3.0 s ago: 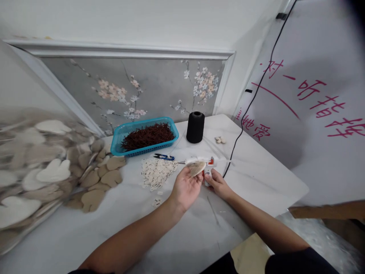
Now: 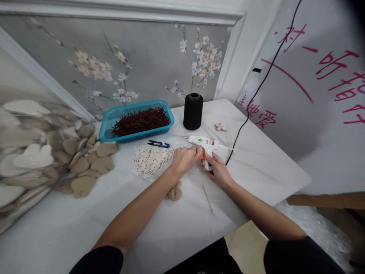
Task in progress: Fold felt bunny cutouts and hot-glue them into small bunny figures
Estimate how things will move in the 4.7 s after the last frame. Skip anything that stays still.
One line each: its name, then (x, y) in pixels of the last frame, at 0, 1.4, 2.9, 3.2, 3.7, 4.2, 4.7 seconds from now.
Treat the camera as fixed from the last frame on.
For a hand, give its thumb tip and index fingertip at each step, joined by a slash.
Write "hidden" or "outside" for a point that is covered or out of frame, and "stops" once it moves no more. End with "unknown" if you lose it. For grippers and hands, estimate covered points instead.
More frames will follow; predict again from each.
white hot glue gun with orange trigger: (206, 146) (210, 147) (207, 142) (206, 144) (223, 161) (223, 161) (217, 139)
left hand: (197, 150)/(193, 154) (199, 150)/(192, 154) (192, 157)/(187, 163) (185, 152)/(187, 154) (117, 237)/(135, 232) (128, 260)/(132, 253) (150, 199)/(147, 201)
right hand: (206, 153)/(204, 158) (204, 154)/(203, 159) (209, 151)/(211, 147) (205, 150)/(207, 149) (213, 167)/(219, 151) (217, 193)/(225, 167) (212, 144)/(219, 148)

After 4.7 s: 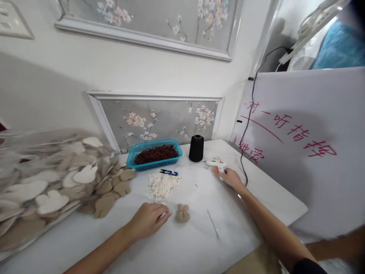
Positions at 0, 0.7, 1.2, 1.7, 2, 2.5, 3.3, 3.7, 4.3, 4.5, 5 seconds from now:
tan and cream felt bunny figure: (182, 214) (184, 211) (175, 191) stops
white hot glue gun with orange trigger: (218, 165) (208, 161) (202, 176) (193, 183) (193, 184) stops
left hand: (167, 213)/(162, 218) (187, 215)/(181, 210) (176, 193)/(174, 196) stops
right hand: (216, 172)/(223, 176) (207, 172)/(214, 177) (200, 193)/(214, 198) (198, 199)/(213, 203) (199, 200)/(213, 205) (202, 201)/(214, 205) (203, 201)/(214, 205) stops

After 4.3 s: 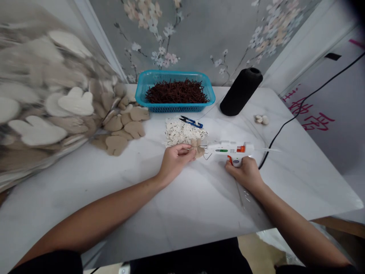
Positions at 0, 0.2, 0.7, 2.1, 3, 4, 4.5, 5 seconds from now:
white hot glue gun with orange trigger: (234, 151) (234, 150) (235, 150) (246, 147) (237, 151) stops

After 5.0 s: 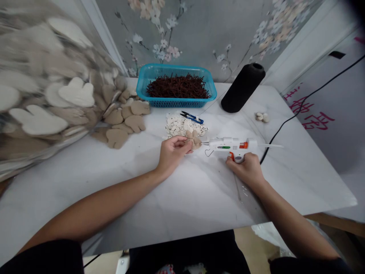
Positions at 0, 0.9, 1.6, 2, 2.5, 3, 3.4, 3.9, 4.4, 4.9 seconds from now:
tan and cream felt bunny figure: (193, 140) (193, 140) (190, 136) (187, 136) (187, 135) (197, 139) (206, 158) (201, 154) (200, 157) (191, 144)
white hot glue gun with orange trigger: (237, 147) (237, 147) (249, 137) (252, 127) stops
left hand: (195, 141)/(191, 142) (194, 141)/(190, 142) (190, 138)/(186, 139) (189, 137)/(184, 138) (188, 136)/(184, 138) (192, 146)/(191, 139) (190, 163)/(200, 163) (186, 160)/(197, 161) (188, 159)/(196, 158) (187, 145)/(186, 142)
right hand: (229, 159)/(245, 166) (229, 159)/(245, 167) (236, 145)/(244, 157) (245, 132)/(248, 138) (243, 135)/(252, 132) (252, 151)/(275, 139) (247, 154)/(281, 140) (245, 154)/(273, 142) (244, 156)/(267, 144) (244, 158)/(264, 146)

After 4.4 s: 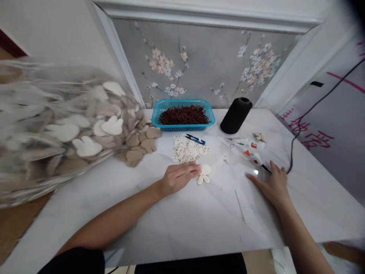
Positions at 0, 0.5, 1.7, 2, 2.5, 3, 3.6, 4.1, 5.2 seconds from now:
tan and cream felt bunny figure: (204, 174) (196, 162) (194, 154) (194, 155) (198, 159) (194, 156) (193, 165) (194, 164) (205, 184)
left hand: (194, 175)/(200, 174) (193, 163)/(192, 160) (192, 158)/(189, 155) (192, 157)/(189, 154) (191, 166)/(193, 163) (192, 168)/(194, 166) (193, 180)/(200, 179) (193, 184)/(199, 181) (192, 176)/(196, 174)
right hand: (247, 174)/(271, 162) (247, 175)/(268, 164) (248, 174)/(268, 164) (248, 174)/(269, 164) (248, 174)/(269, 163) (249, 173)/(269, 164) (256, 174)/(268, 171) (201, 171)/(197, 175) (210, 182)/(211, 177)

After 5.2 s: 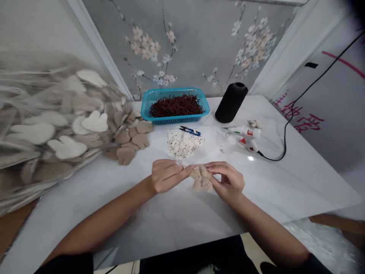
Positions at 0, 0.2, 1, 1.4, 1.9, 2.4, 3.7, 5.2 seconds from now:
tan and cream felt bunny figure: (202, 178) (202, 179) (207, 174) (209, 165) (211, 160) (211, 146) (191, 187) (211, 157)
left hand: (188, 170)/(192, 168) (188, 170)/(191, 168) (193, 174)/(186, 169) (191, 172)/(183, 174) (197, 189)/(192, 189) (200, 186)/(196, 185) (168, 243)/(164, 259) (182, 196)/(179, 198)
right hand: (206, 175)/(208, 171) (207, 176)/(208, 172) (212, 171)/(215, 172) (214, 167)/(218, 170) (216, 164)/(221, 168) (212, 154)/(216, 152) (194, 196)/(197, 185) (216, 163)/(215, 163)

